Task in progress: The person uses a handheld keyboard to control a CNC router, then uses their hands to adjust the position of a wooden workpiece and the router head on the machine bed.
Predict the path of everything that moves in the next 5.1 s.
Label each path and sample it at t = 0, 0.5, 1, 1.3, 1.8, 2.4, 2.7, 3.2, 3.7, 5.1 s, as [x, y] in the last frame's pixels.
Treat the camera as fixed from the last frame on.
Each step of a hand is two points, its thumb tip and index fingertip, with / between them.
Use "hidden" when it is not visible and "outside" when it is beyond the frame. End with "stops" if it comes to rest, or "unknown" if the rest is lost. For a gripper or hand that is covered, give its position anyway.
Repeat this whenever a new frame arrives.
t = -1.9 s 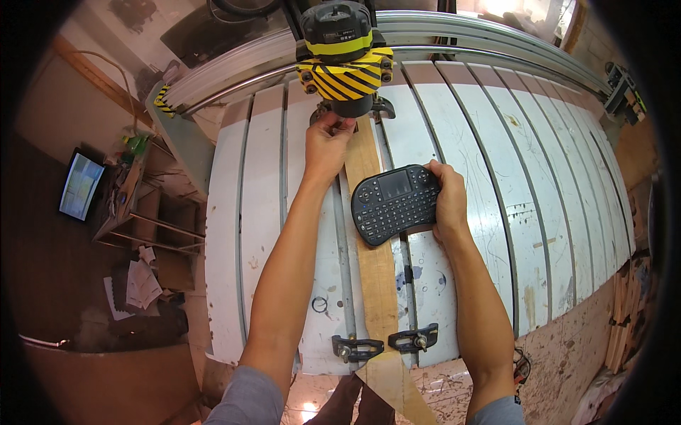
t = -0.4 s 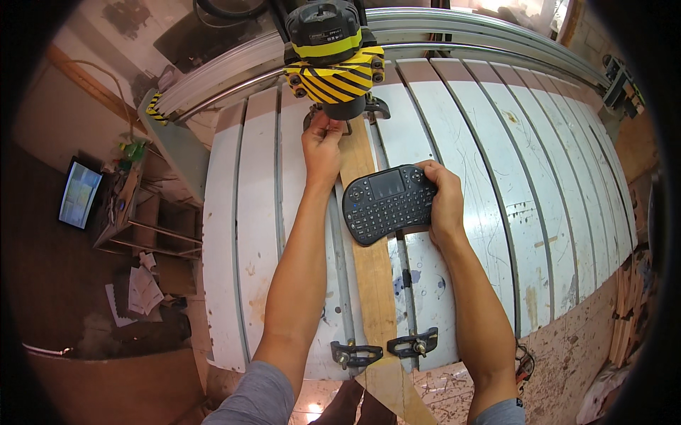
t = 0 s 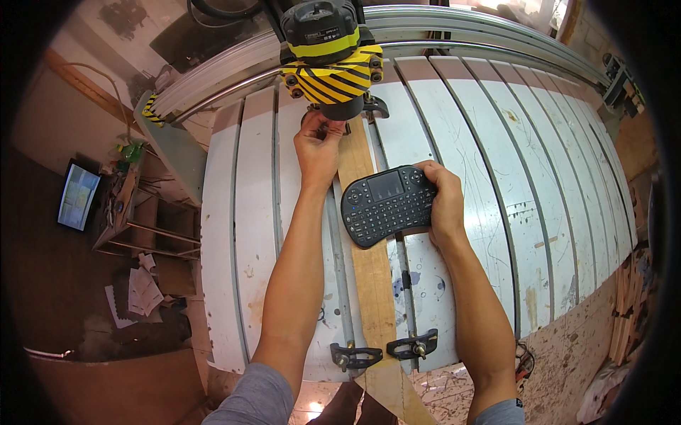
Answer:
right hand: [430, 168]/[409, 176] [428, 171]/[410, 175] [419, 178]/[410, 179] [420, 180]/[410, 181] [424, 177]/[411, 181] [428, 172]/[411, 180] [419, 178]/[409, 182] [418, 178]/[410, 185] [424, 175]/[411, 184] [432, 184]/[401, 171]

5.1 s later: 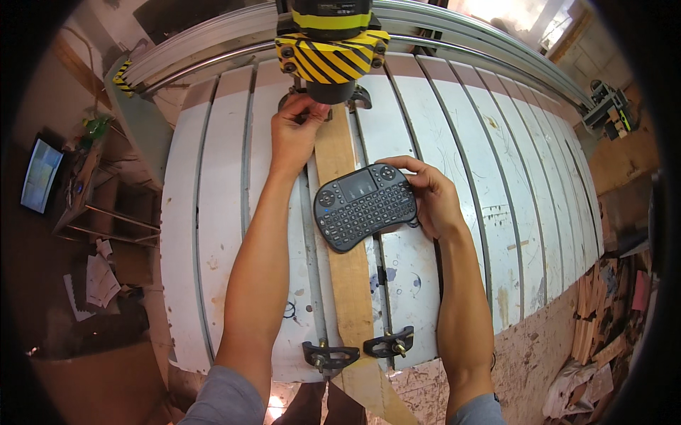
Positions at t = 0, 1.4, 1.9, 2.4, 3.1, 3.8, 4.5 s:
right hand: [414, 179]/[381, 164] [415, 198]/[381, 169] [412, 198]/[382, 170] [409, 187]/[382, 171] [409, 183]/[383, 171] [397, 179]/[376, 173] [390, 183]/[375, 179]

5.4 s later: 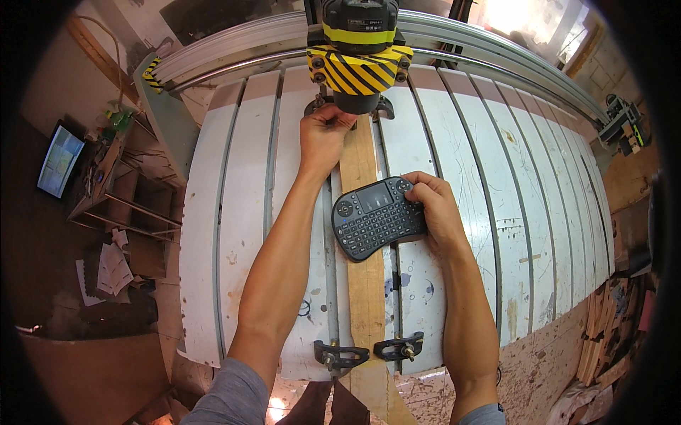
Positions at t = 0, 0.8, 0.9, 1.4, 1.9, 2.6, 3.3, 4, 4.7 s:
black mini wireless keyboard: [379, 218] [389, 222] [389, 223] [415, 277] [453, 361] [448, 385] [440, 394] [437, 407] outside
small dark hex key: [351, 126] [351, 134] [351, 135] hidden hidden hidden hidden hidden [224, 329]
left hand: [355, 114]/[354, 117] [355, 123]/[354, 121] [354, 124]/[354, 122] [354, 133]/[354, 126] [349, 141]/[351, 135] [352, 155]/[354, 147] [345, 169]/[349, 168] [347, 185]/[351, 182] [230, 316]/[229, 304]
right hand: [410, 193]/[394, 189] [418, 193]/[398, 184] [419, 193]/[399, 184] [447, 254]/[427, 239] [482, 344]/[470, 327] [475, 372]/[466, 356] [468, 381]/[460, 366] [463, 394]/[454, 378] outside/[441, 423]

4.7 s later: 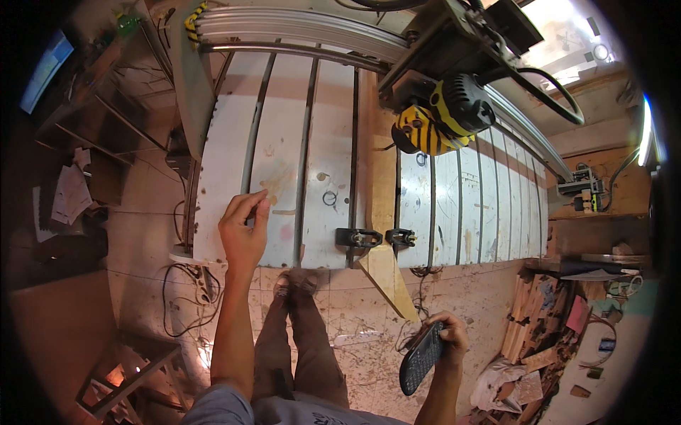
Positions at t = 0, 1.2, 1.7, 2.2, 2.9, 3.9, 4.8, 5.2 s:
black mini wireless keyboard: [421, 359] [370, 389] [376, 389] [385, 392] [389, 401] [404, 410] [403, 408] [397, 410]
small dark hex key: [252, 215] [267, 206] [262, 207] [257, 207] [251, 202] stops
right hand: [445, 336]/[428, 322] [382, 368]/[367, 359] [391, 369]/[375, 360] [401, 373]/[386, 363] [414, 385]/[399, 373] [432, 398]/[421, 383] [432, 395]/[420, 383] [429, 398]/[415, 382]

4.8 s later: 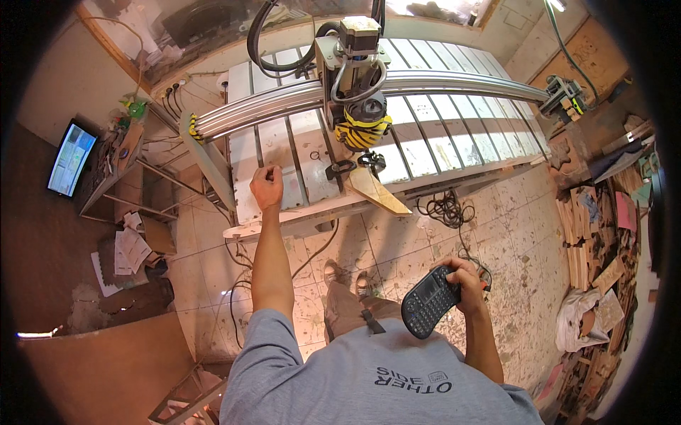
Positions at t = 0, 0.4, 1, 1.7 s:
black mini wireless keyboard: [430, 302] [421, 301] [425, 278] [455, 176]
right hand: [451, 279]/[436, 271] [444, 278]/[427, 268] [453, 250]/[439, 250] [471, 183]/[463, 183]

